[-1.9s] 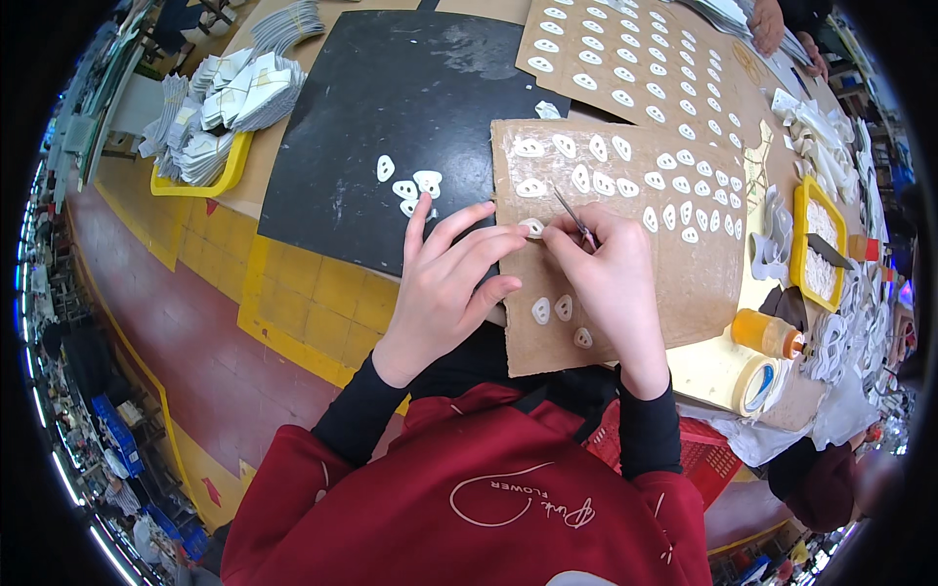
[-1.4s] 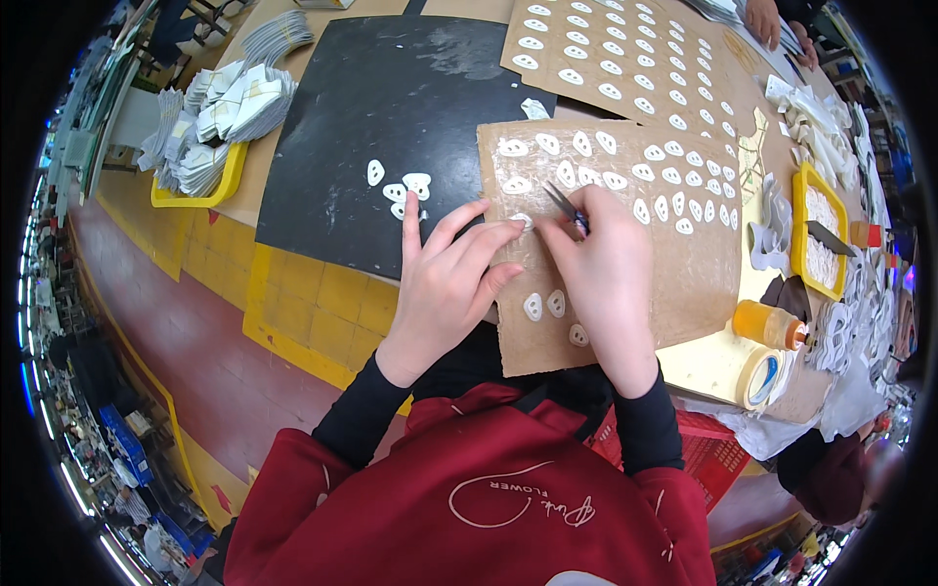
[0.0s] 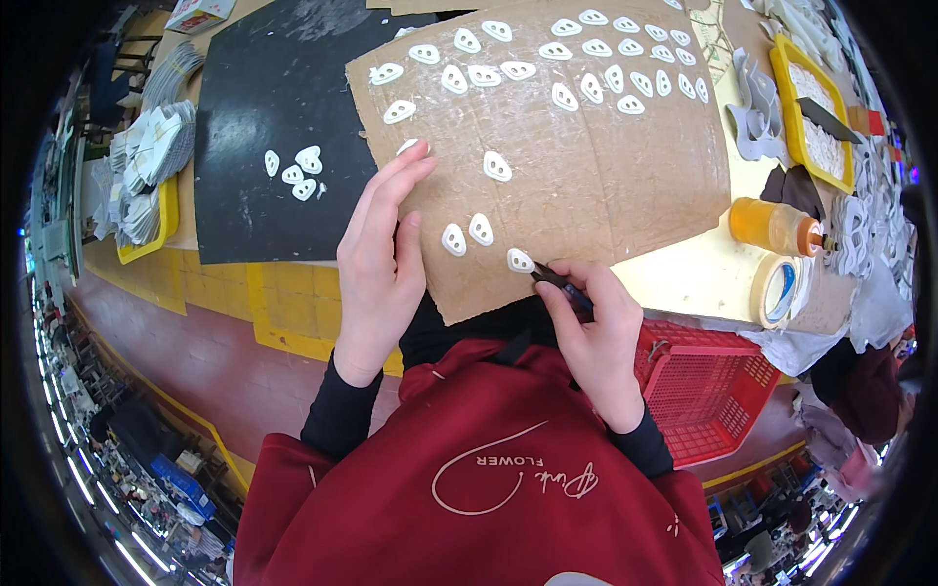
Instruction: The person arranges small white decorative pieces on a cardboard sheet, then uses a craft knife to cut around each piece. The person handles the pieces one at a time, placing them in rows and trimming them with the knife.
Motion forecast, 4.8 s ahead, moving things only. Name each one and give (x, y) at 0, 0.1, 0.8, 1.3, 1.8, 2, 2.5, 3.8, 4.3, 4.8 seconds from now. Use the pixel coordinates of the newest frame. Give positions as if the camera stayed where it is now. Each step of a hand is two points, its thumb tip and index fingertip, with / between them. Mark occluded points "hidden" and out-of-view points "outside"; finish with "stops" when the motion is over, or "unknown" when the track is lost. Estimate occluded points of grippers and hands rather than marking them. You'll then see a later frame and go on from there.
blue-handled thread snips: (564, 287) (567, 288) (575, 287) (585, 291) (574, 288) (569, 287) (554, 284) (596, 272) (544, 277) (497, 272)
white two-hole decorative piece: (520, 261) (520, 261) (522, 261) (529, 265) (604, 296) (601, 282) (497, 263) (405, 196) (417, 210) (417, 210)
left hand: (404, 218)/(424, 160) (402, 220)/(423, 160) (408, 218)/(432, 168) (413, 217)/(432, 178) (408, 212)/(421, 177) (406, 221)/(412, 202) (489, 281)/(484, 253) (398, 177)/(407, 157) (354, 214)/(365, 192) (409, 257)/(392, 212)
right hand: (543, 284)/(556, 269) (540, 282)/(556, 271) (534, 266)/(554, 278) (538, 274)/(562, 282) (591, 295)/(612, 291) (593, 285)/(617, 285) (500, 277)/(535, 266) (574, 265)/(581, 254) (520, 278)/(528, 255) (486, 274)/(489, 255)

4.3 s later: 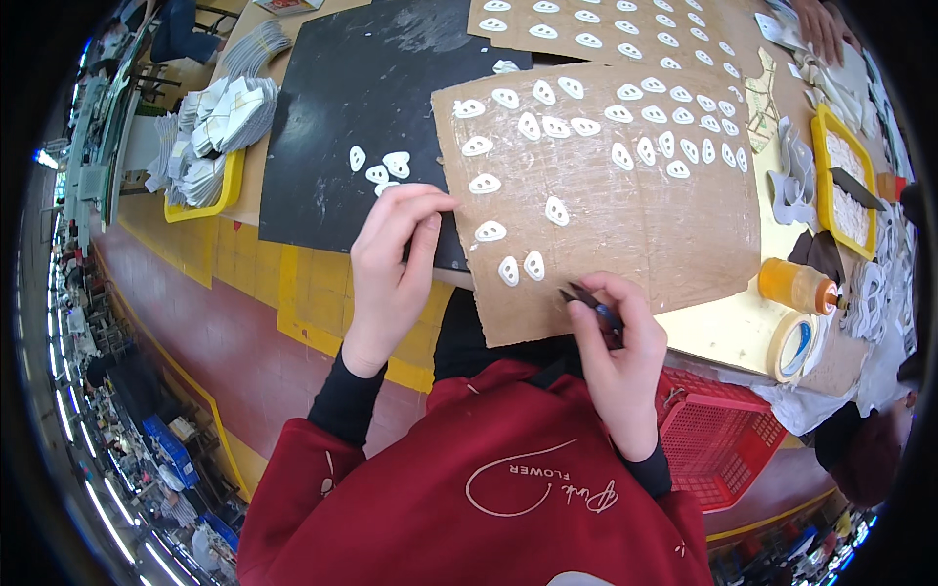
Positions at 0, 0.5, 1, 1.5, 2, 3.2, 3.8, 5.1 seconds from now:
blue-handled thread snips: (595, 308) (553, 298) (560, 297) (565, 295) (563, 298) (573, 302) (571, 297) (578, 276)
white two-hole decorative piece: (509, 271) (509, 271) (509, 271) (509, 271) (509, 271) (509, 271) (509, 271) (475, 252)
left hand: (432, 222)/(447, 204) (473, 271)/(466, 227) (483, 289)/(474, 232) (484, 287)/(473, 232) (483, 288)/(473, 235) (479, 263)/(467, 235) (490, 275)/(492, 261) (466, 259)/(462, 246)
right hand: (574, 306)/(584, 286) (543, 298)/(549, 281) (544, 295)/(551, 278) (545, 293)/(551, 275) (539, 291)/(547, 275) (559, 302)/(563, 283) (551, 292)/(557, 278) (562, 270)/(570, 255)

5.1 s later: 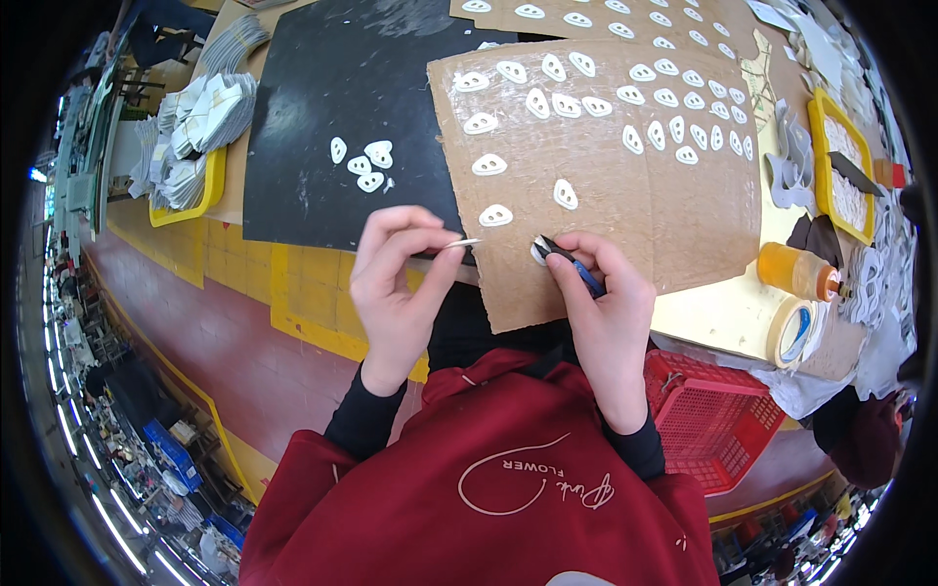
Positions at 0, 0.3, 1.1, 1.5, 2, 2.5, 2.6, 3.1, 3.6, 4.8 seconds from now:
blue-handled thread snips: (572, 264) (575, 262) (585, 268) (583, 267) (581, 267) (635, 269) (609, 277) (584, 273) stops
white two-hole decorative piece: (463, 243) (504, 281) (508, 258) (503, 252) (503, 253) (503, 253) (508, 253) hidden hidden hidden
left hand: (455, 250)/(450, 237) (469, 285)/(490, 275) (473, 264)/(501, 256) (461, 257)/(483, 249) (461, 260)/(495, 255) (492, 264)/(491, 256) (495, 254)/(491, 247) (516, 258)/(516, 239) (532, 275)/(517, 238) (530, 282)/(518, 244)
right hand: (555, 258)/(563, 242) (558, 259)/(566, 238) (567, 270)/(577, 246) (565, 271)/(576, 246) (563, 270)/(573, 248) (643, 274)/(652, 256) (596, 274)/(605, 259) (570, 270)/(575, 254) (567, 266)/(573, 249) (563, 265)/(569, 249)

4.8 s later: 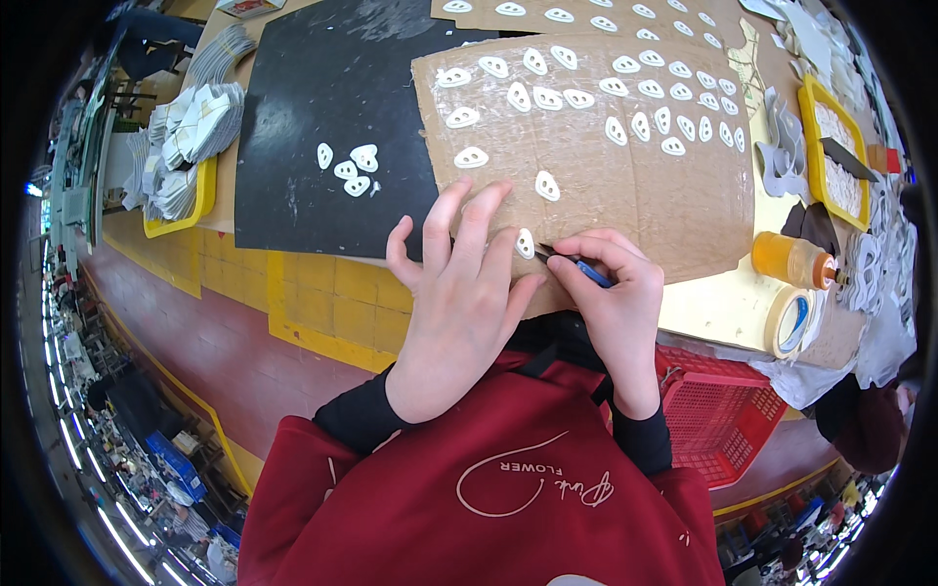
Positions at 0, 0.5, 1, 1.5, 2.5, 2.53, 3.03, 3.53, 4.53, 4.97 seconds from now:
blue-handled thread snips: (577, 267) (576, 260) (574, 260) (564, 250) (566, 247) (566, 247) (582, 256) (608, 225) (592, 206) (586, 185)
white two-hole decorative piece: (525, 243) (525, 243) (515, 245) (511, 254) (501, 279) (501, 286) (484, 289) stops
left hand: (520, 281)/(506, 243) (524, 267)/(508, 236) (505, 260)/(504, 240) (499, 251)/(502, 245) (488, 318)/(484, 273) (489, 323)/(488, 282) (493, 332)/(492, 290) (462, 272)/(449, 259) (441, 187)/(445, 161) (441, 186)/(436, 145)
right hand: (553, 263)/(559, 246) (558, 251)/(564, 237) (551, 256)/(558, 239) (551, 249)/(559, 235) (546, 240)/(552, 228) (547, 241)/(554, 228) (558, 251)/(566, 232) (587, 224)/(594, 200) (575, 200)/(584, 183) (552, 186)/(565, 148)

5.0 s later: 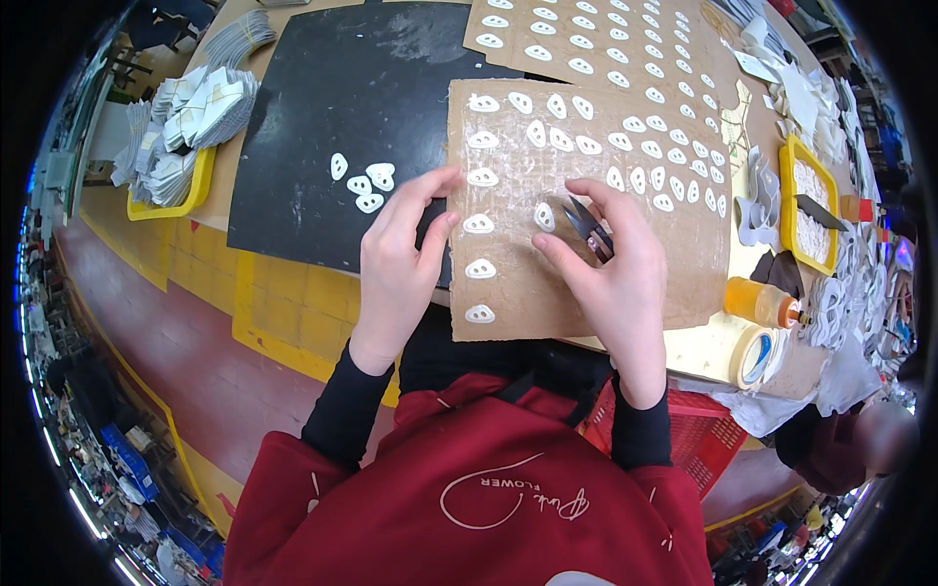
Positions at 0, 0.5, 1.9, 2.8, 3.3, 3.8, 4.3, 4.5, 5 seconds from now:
blue-handled thread snips: (588, 229) (581, 242) (571, 231) (576, 215) (591, 204) (655, 305) (620, 328) (603, 337) (591, 328)
white two-hole decorative piece: (544, 217) (544, 217) (544, 217) (552, 192) (556, 187) (617, 254) (559, 299) (549, 325) (546, 307)
left hand: (449, 213)/(451, 173) (450, 215)/(459, 182) (451, 217)/(456, 183) (457, 215)/(459, 183) (460, 213)/(464, 181) (492, 281)/(484, 239) (533, 308)/(540, 285) (525, 336)/(534, 303) (511, 350)/(523, 321)
right hand: (556, 226)/(573, 193) (571, 236)/(569, 220) (569, 239)/(566, 218) (561, 215)/(578, 198) (563, 197)/(571, 188) (604, 264)/(623, 264) (564, 311)/(576, 297) (556, 333)/(558, 332) (559, 319)/(557, 322)

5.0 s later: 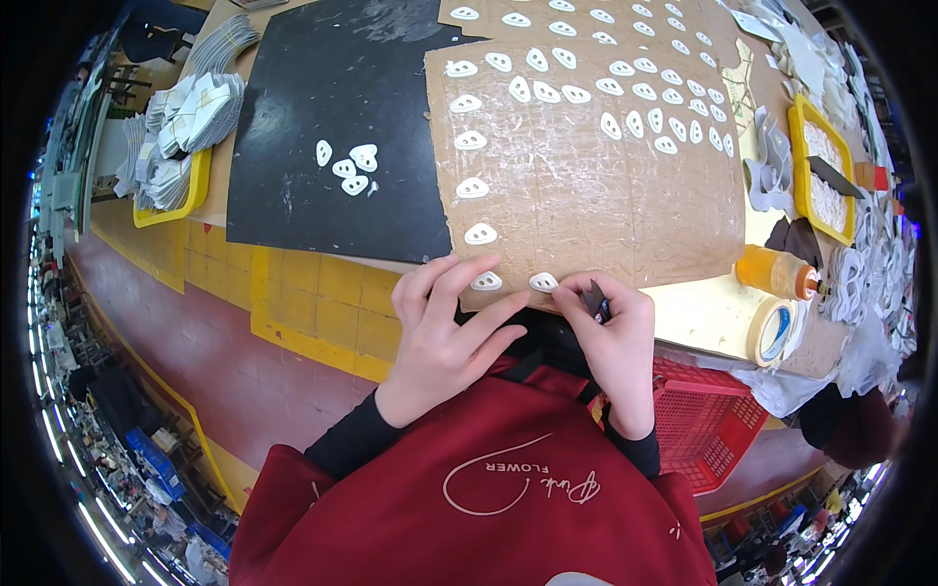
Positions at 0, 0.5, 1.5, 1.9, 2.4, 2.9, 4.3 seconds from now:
blue-handled thread snips: (595, 302) (590, 290) (690, 289) (658, 196) (593, 119) (588, 117) (606, 136)
left hand: (512, 328)/(521, 296) (511, 297)/(535, 280) (524, 289)/(508, 243) (468, 127)/(475, 100) (545, 111)/(550, 79) (548, 112)/(545, 87) outside
right hand: (560, 294)/(559, 297) (558, 280)/(572, 285) (669, 289)/(683, 269) (646, 200)/(651, 172) (587, 122)/(588, 108) (577, 119)/(578, 105) (604, 138)/(596, 115)

